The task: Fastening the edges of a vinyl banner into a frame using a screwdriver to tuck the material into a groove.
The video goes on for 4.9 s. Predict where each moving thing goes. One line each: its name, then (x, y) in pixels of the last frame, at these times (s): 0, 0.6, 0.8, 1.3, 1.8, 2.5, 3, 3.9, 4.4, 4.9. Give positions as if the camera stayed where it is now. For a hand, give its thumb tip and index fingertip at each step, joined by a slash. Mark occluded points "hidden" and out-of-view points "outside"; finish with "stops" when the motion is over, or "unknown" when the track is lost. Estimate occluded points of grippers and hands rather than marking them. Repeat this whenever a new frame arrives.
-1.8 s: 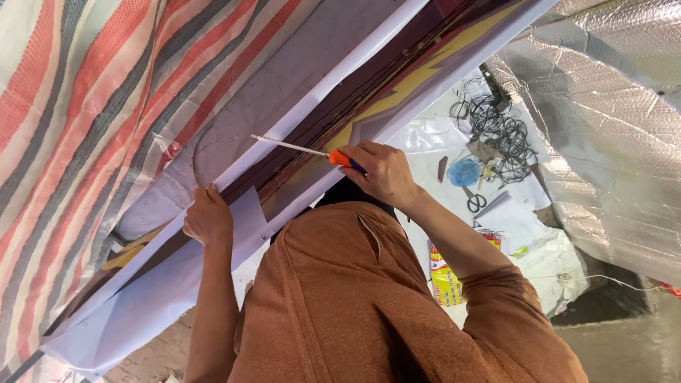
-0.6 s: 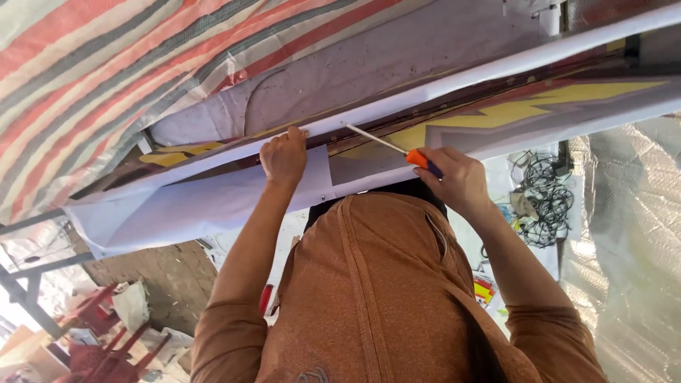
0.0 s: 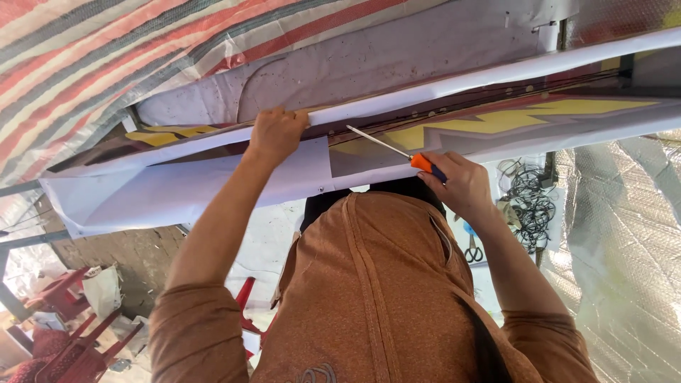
orange-handled screwdriver: (409, 157) (406, 161) (413, 163) (414, 165) (434, 185) (322, 146) (314, 125) (331, 140) (339, 99) (341, 106)
white vinyl sheet: (191, 191) (191, 191) (191, 191) (191, 191) (182, 196) (162, 190) (164, 187) (195, 185) (199, 178) (202, 179)
dark vinyl banner with yellow lettering: (415, 94) (412, 93) (412, 93) (411, 95) (411, 95) (411, 95) (402, 92) (416, 90) (447, 87) (449, 86)
left hand: (299, 123)/(294, 129) (312, 121)/(298, 126) (302, 122)/(297, 129) (275, 117)/(284, 131) (290, 145)/(292, 144) (283, 142)/(272, 147) (283, 136)/(275, 140) (129, 179)/(110, 172) (66, 182)/(64, 188) (69, 187)/(63, 189)
right hand: (419, 172)/(422, 155) (417, 176)/(421, 158) (424, 179)/(427, 161) (426, 182)/(431, 164) (396, 204)/(404, 206) (312, 160)/(314, 143) (305, 140)/(314, 128) (314, 151)/(318, 147) (327, 119)/(334, 114) (327, 117)/(338, 114)

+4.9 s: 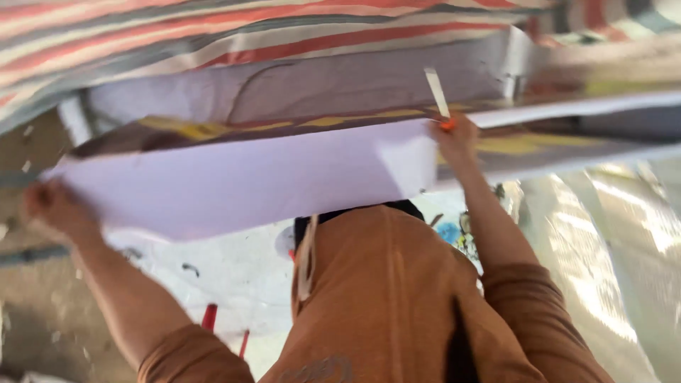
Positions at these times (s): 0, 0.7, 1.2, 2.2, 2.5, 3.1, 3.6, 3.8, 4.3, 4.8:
orange-handled screwdriver: (445, 115) (428, 114) (430, 114) (413, 107) (412, 122) (427, 129) (421, 108) (425, 106) (427, 106) (412, 114)
white vinyl sheet: (261, 179) (263, 173) (264, 171) (292, 171) (310, 168) (341, 157) (311, 172) (307, 178) (284, 182) (279, 178)
dark vinyl banner with yellow lettering: (481, 111) (469, 113) (468, 112) (443, 114) (429, 117) (423, 116) (437, 108) (445, 110) (450, 114) (445, 113)
left hand: (52, 181)/(45, 183) (46, 173)/(46, 182) (38, 172)/(46, 182) (402, 129)/(394, 119) (398, 127)/(390, 116) (411, 121)/(402, 119) (406, 121)/(402, 116) (373, 116)/(366, 98) (355, 136)/(353, 124) (357, 132)/(355, 124)
right hand: (430, 124)/(435, 122) (422, 121)/(432, 117) (419, 120)/(428, 115) (413, 120)/(419, 122) (416, 129)/(416, 126) (427, 133)/(433, 123) (422, 124)/(432, 120) (425, 126)/(434, 122) (423, 125)/(431, 112) (415, 125)/(414, 115)

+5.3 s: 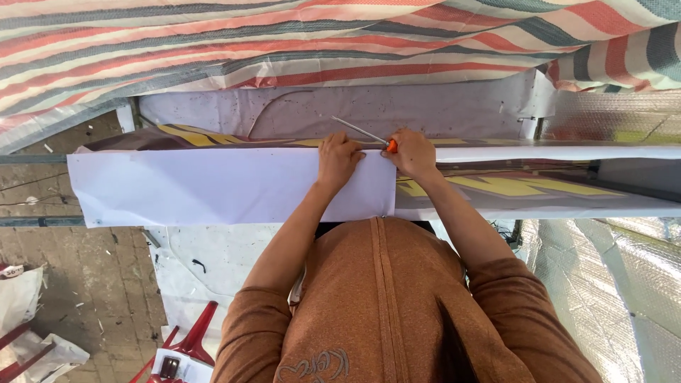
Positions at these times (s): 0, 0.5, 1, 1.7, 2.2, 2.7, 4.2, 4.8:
dark vinyl banner with yellow lettering: (442, 149) (446, 151) (446, 153) (446, 153) (444, 152) (441, 148) (438, 137) (432, 129)
left hand: (362, 154)/(358, 149) (364, 152)/(360, 151) (362, 150)/(361, 151) (362, 152)/(361, 152) (369, 154)/(369, 154) (338, 158)/(333, 151) (356, 152)/(353, 151) (363, 155)/(361, 148)

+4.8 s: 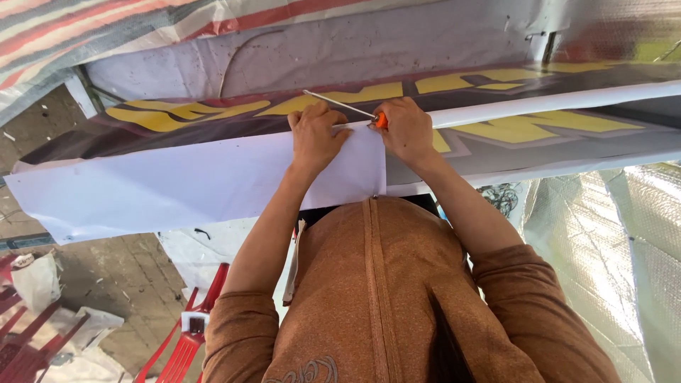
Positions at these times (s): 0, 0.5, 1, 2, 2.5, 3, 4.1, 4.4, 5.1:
orange-handled screwdriver: (370, 116) (374, 125) (373, 122) (374, 115) (379, 104) stops
white vinyl sheet: (202, 183) (207, 176) (207, 177) (196, 188) (203, 190) stops
dark vinyl banner with yellow lettering: (426, 94) (415, 85) (415, 84) (429, 105) (446, 117) (450, 122) (448, 119) stops
left hand: (346, 134)/(343, 126) (349, 130)/(343, 129) (349, 129)/(343, 127) (354, 123)/(342, 123) (351, 120)/(343, 121) (319, 146)/(318, 120) (244, 180)/(241, 166) (309, 194)/(298, 177) (314, 212)/(313, 209)

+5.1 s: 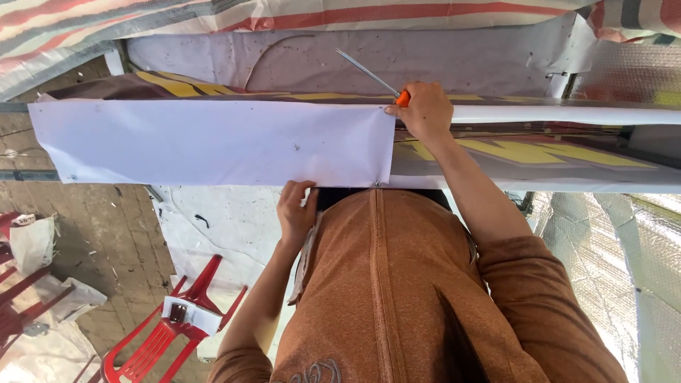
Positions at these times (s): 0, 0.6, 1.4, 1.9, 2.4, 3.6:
orange-handled screwdriver: (393, 91) (392, 93) (388, 96) (394, 99) (392, 134) (392, 115)
left hand: (315, 188)/(315, 184) (362, 190)/(375, 173) (344, 168)/(350, 150) (368, 117)/(374, 115) (379, 132)/(380, 115) (374, 114)/(372, 106)
right hand: (383, 110)/(402, 106) (387, 111)/(400, 99) (386, 111)/(396, 101) (398, 113)/(400, 100) (383, 139)/(389, 135) (389, 120)/(393, 119)

